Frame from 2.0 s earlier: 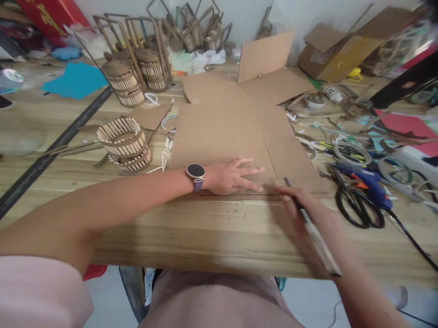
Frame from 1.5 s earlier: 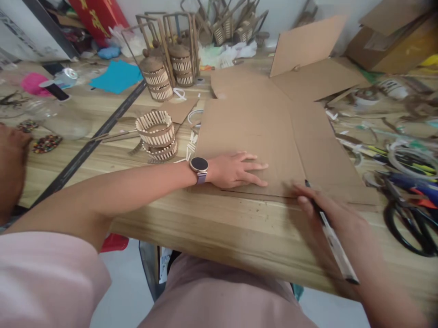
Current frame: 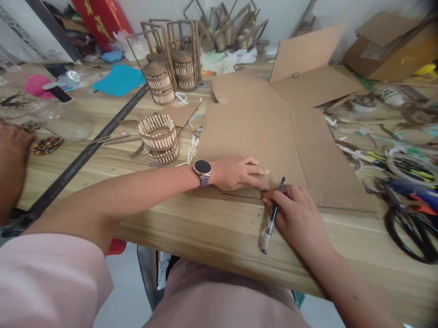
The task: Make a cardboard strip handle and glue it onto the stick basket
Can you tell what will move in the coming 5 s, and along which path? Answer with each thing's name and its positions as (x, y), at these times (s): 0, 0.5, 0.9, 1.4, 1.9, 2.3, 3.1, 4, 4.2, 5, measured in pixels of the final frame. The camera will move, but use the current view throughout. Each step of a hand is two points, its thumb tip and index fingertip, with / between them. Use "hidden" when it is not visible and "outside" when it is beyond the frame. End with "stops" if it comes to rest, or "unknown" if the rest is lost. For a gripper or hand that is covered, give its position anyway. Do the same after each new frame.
black and clear pen: (273, 216) (308, 240) (270, 218) (293, 215) (322, 211) (343, 199) (360, 202) (338, 215) stops
narrow cardboard strip: (298, 195) (295, 196) (293, 196) (295, 197) (285, 193) (283, 167) (292, 176) (277, 193) stops
left hand: (253, 187)/(264, 190) (253, 187)/(265, 190) (251, 190)/(263, 190) (252, 189)/(264, 190) (254, 182)/(269, 178) (189, 179)/(186, 164) (195, 188)/(193, 175) (250, 196)/(254, 193) (250, 196)/(254, 193) (252, 190)/(253, 197)
right hand: (268, 199)/(263, 199) (256, 207)/(248, 206) (234, 202)/(235, 201) (255, 201)/(256, 207) (306, 204)/(303, 197) (320, 192)/(319, 183) (334, 194)/(333, 187) (321, 203)/(314, 201) stops

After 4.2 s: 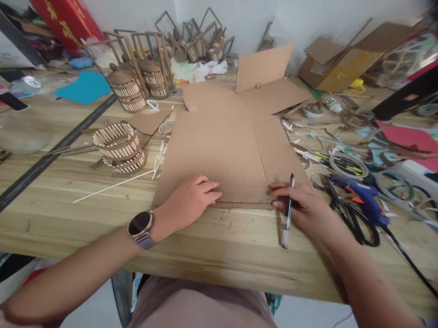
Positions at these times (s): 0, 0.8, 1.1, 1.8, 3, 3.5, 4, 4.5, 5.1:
black and clear pen: (288, 211) (286, 212) (287, 212) (274, 211) (301, 209) (300, 198) (293, 202) (264, 204) (262, 205)
narrow cardboard strip: (240, 194) (238, 195) (236, 195) (222, 194) (236, 196) (234, 184) (226, 190) (216, 201) (217, 200)
large flat cardboard sheet: (231, 157) (231, 157) (231, 157) (231, 157) (231, 157) (231, 157) (241, 160) stops
left hand: (214, 200)/(219, 196) (215, 194)/(218, 200) (223, 191)/(248, 197) (220, 193)/(247, 203) (224, 190)/(252, 199) (156, 191)/(156, 178) (166, 203)/(172, 192) (173, 212)/(181, 200) (172, 210)/(182, 200)
right hand: (274, 201)/(270, 198) (274, 201)/(271, 200) (273, 201)/(270, 198) (241, 202)/(237, 206) (284, 205)/(280, 198) (280, 196)/(282, 190) (274, 202)/(274, 193) (249, 204)/(248, 199) (249, 203)/(244, 197)

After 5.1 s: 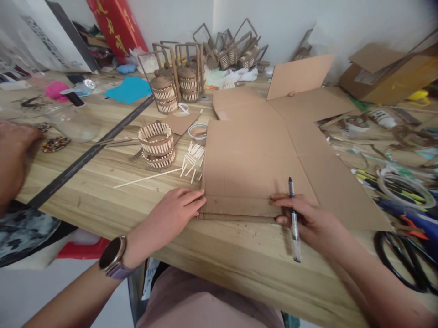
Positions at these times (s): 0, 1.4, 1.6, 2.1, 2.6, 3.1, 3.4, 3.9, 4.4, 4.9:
black and clear pen: (294, 220) (293, 222) (293, 222) (292, 221) (291, 241) (242, 228) (238, 228) (239, 231) (236, 227) (280, 226)
narrow cardboard strip: (242, 206) (243, 206) (242, 207) (240, 207) (233, 208) stops
left hand: (197, 208)/(206, 201) (195, 210)/(205, 202) (195, 210)/(204, 202) (198, 195)/(226, 204) (202, 204)/(231, 205) stops
right hand: (277, 215)/(272, 207) (279, 216)/(271, 208) (279, 216)/(270, 208) (277, 217)/(269, 208) (246, 218)/(235, 217) (212, 216)/(209, 219) (208, 216)/(204, 219) (211, 217)/(208, 220) (207, 216)/(203, 219) (241, 214)/(238, 222)

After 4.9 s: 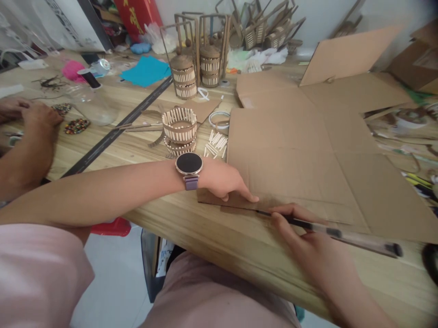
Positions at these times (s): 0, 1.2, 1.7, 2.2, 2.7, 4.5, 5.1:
black and clear pen: (325, 231) (382, 238) (339, 225) (404, 234) (365, 223) (425, 195) (425, 195)
narrow cardboard strip: (264, 204) (258, 203) (277, 200) (310, 147) stops
large flat cardboard sheet: (313, 165) (313, 165) (313, 165) (313, 165) (302, 155) (314, 154) (314, 154)
yellow and black utility knife: (434, 186) (434, 186) (434, 186) (434, 186) (434, 186) outside outside
left hand: (225, 197)/(256, 201) (225, 197)/(256, 201) (245, 201)/(251, 194) (225, 191)/(218, 179) (235, 175)/(225, 180) unknown
right hand: (274, 212)/(269, 220) (319, 216)/(309, 215) (311, 210)/(308, 209) (364, 223)/(356, 206) (341, 227)/(328, 212) outside unknown

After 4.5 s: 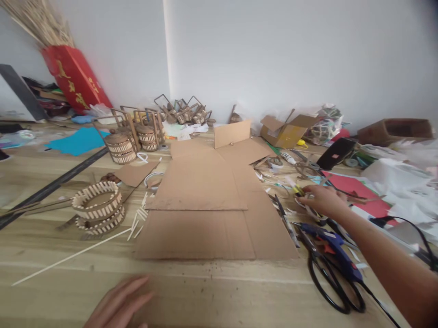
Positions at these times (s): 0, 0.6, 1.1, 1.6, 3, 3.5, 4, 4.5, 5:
large flat cardboard sheet: (214, 206) (214, 206) (214, 206) (214, 206) (210, 206) (203, 206) stops
yellow and black utility knife: (305, 192) (294, 211) (273, 245) (250, 249) hidden hidden (339, 237) (376, 270) (358, 262)

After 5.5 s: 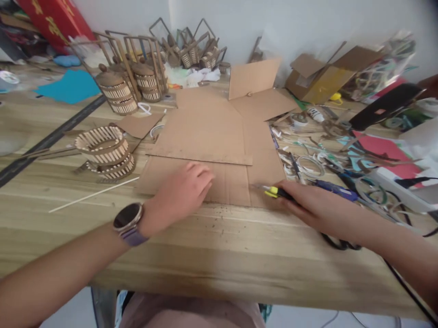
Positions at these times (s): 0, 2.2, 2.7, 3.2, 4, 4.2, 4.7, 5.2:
yellow and black utility knife: (277, 192) hidden (238, 198) (242, 199) (248, 201) (248, 201) (255, 202) (260, 203)
left hand: (211, 182)/(214, 181) (238, 185)/(244, 170) (237, 186)/(244, 170) unknown

